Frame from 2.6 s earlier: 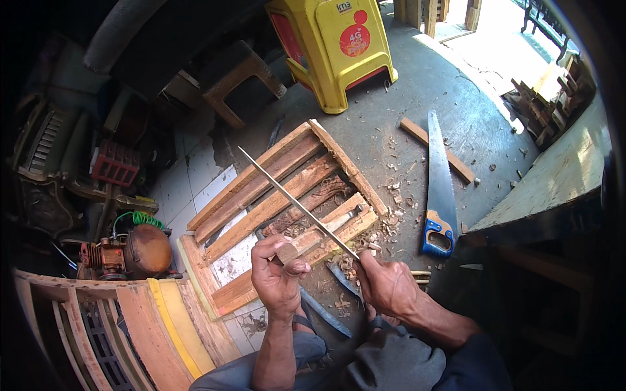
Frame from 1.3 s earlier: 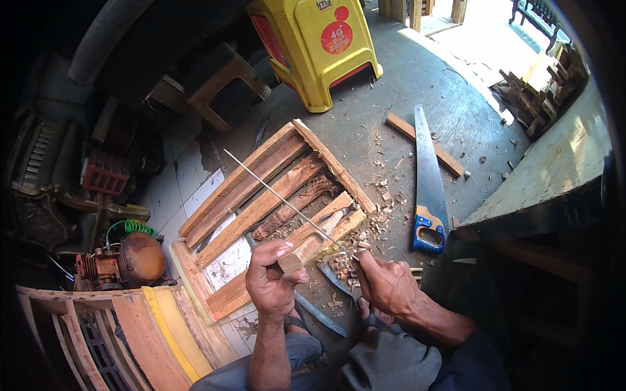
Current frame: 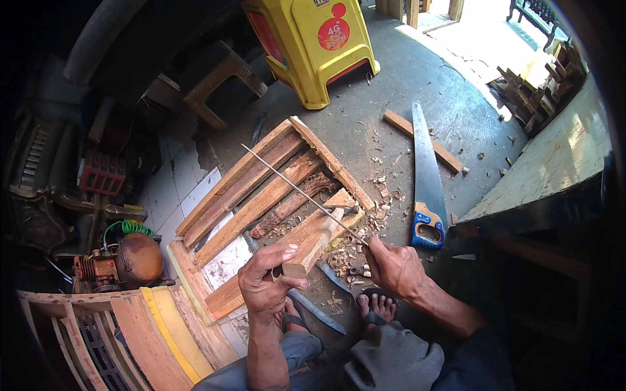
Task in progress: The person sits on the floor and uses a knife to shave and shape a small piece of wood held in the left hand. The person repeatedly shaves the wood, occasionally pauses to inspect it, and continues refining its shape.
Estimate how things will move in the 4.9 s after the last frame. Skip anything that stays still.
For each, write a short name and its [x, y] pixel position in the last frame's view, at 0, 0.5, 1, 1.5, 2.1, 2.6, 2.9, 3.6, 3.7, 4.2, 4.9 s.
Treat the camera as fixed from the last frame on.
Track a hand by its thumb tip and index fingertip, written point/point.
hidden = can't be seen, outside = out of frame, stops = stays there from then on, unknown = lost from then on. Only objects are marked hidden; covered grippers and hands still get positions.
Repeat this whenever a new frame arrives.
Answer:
long-bladed knife: [321, 207] [302, 190] [301, 206] [302, 209] [293, 199] [326, 196] [322, 194] [324, 190] [295, 191] [294, 192] [322, 195]
hammer with pale wooden handle: [317, 244] [306, 230] [306, 229] [305, 225] [318, 225] [317, 229] [317, 228] [309, 224] [312, 225] [308, 222] [303, 220]
left hand: [313, 288]/[290, 256] [302, 261]/[269, 249] [294, 253]/[268, 249] [295, 251]/[270, 249] [313, 257]/[285, 243] [310, 264]/[283, 241] [314, 264]/[286, 241] [301, 250]/[273, 241] [302, 249]/[275, 243] [295, 242]/[271, 243] [288, 240]/[267, 244]
right hand: [367, 260]/[373, 253] [354, 270]/[358, 262] [353, 268]/[359, 260] [357, 269]/[356, 255] [359, 265]/[360, 253] [370, 260]/[375, 251] [367, 258]/[370, 250] [361, 256]/[363, 248] [354, 259]/[358, 253] [353, 263]/[358, 255] [358, 257]/[360, 248]

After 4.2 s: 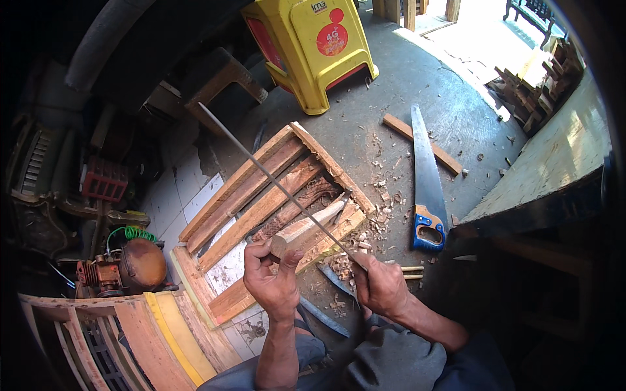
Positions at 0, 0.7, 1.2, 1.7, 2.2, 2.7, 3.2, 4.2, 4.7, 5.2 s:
long-bladed knife: [293, 198] [322, 200] [324, 202] [325, 204] [321, 207] [368, 203] [405, 233] [393, 226] [392, 232] [392, 232]
hammer with pale wooden handle: [308, 228] [303, 226] [301, 223] [301, 221] [301, 223] [301, 209] [327, 163] [288, 225] [317, 245] [362, 251]
left hand: [295, 248]/[271, 249] [288, 246]/[267, 250] [286, 243]/[266, 249] [281, 239]/[262, 241] [287, 243]/[265, 239] [282, 219]/[285, 195] [356, 163]/[329, 168] [337, 244]/[338, 234] [314, 244]/[314, 243] [313, 291]/[314, 272]
right hand: [353, 267]/[358, 260] [358, 261]/[360, 252] [355, 260]/[359, 254] [360, 257]/[364, 252] [360, 252]/[367, 250] [389, 256]/[394, 258] [412, 276]/[416, 279] [383, 270]/[397, 240] [337, 296]/[340, 282] [370, 277]/[379, 271]

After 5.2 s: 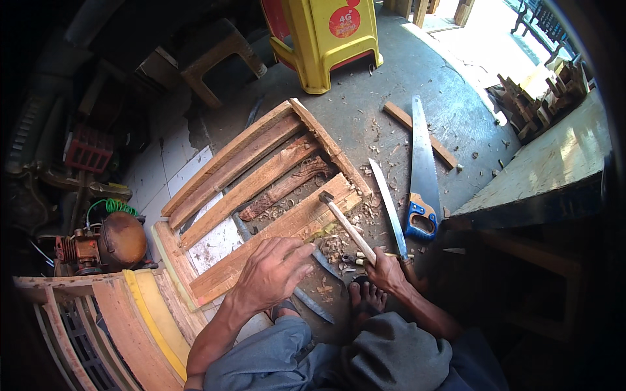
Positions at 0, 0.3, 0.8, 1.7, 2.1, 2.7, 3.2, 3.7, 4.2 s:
long-bladed knife: [392, 215] [392, 215] [392, 215] [310, 213] [330, 194] [331, 190] [333, 184] [332, 184] [348, 177]
hammer with pale wooden handle: [354, 235] [337, 230] [317, 234] [307, 224] [312, 223] [315, 223] [317, 219] stops
left hand: [308, 271]/[310, 250] [303, 259]/[296, 241] [242, 215]/[251, 206] [281, 244]/[259, 224] [293, 252]/[272, 233] [291, 254]/[273, 238] [292, 253]/[273, 237] [288, 249]/[268, 233] [285, 246]/[267, 231]
right hand: [361, 262]/[370, 256] [351, 260]/[360, 253] [386, 235]/[392, 224] [355, 252]/[355, 241] [363, 243]/[361, 234] [364, 235]/[363, 227] [362, 232]/[363, 225] [361, 231]/[362, 224] [367, 230]/[370, 224]

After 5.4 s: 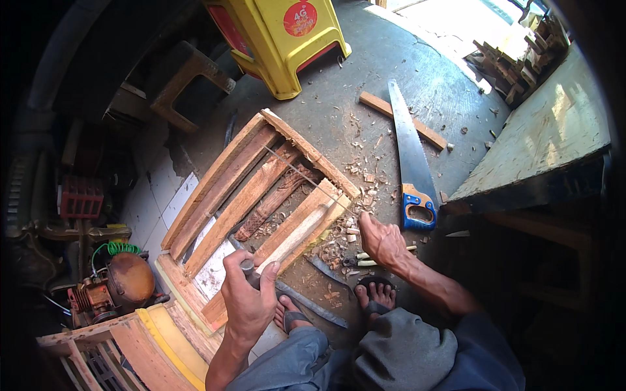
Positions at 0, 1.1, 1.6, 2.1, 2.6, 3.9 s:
left hand: [270, 265]/[249, 257] [276, 263]/[255, 252] stops

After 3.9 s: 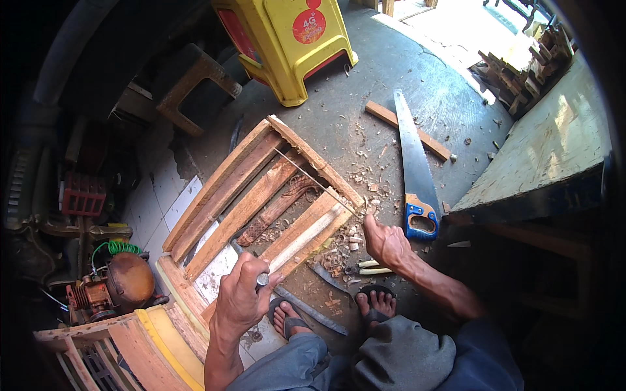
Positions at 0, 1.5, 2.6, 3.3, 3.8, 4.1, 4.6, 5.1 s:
long-bladed knife: [331, 195] [318, 191] [320, 201] [317, 201] [320, 199] [331, 187] [331, 192] [320, 212]
left hand: [277, 273]/[264, 262] [276, 267]/[257, 257] [274, 260]/[254, 252] [271, 261]/[251, 254] [274, 262]/[255, 254] [274, 258]/[256, 247] [276, 263]/[258, 256] [265, 276]/[245, 270]
right hand: [368, 231]/[372, 226] [360, 231]/[364, 227] [360, 233]/[361, 230] [355, 236]/[357, 231] [361, 229]/[362, 225] [369, 223]/[372, 221] [370, 228]/[373, 224] [359, 243]/[361, 238]

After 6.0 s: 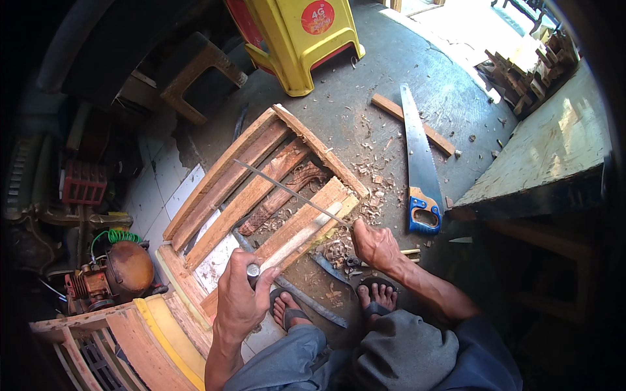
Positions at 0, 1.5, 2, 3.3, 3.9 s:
long-bladed knife: [309, 202] [282, 214] [287, 212] [304, 206] [315, 192]
hammer with pale wooden handle: [300, 237] [294, 239] [296, 238] [290, 236] [288, 232]
left hand: [273, 273]/[255, 262] [281, 296]/[278, 283] [269, 298]/[283, 285] [263, 283]/[265, 274] [248, 249]/[230, 240]
right hand: [357, 236]/[360, 229] [342, 242]/[345, 235] [344, 243]/[348, 238] [357, 227]/[359, 223] [355, 229]/[357, 224]

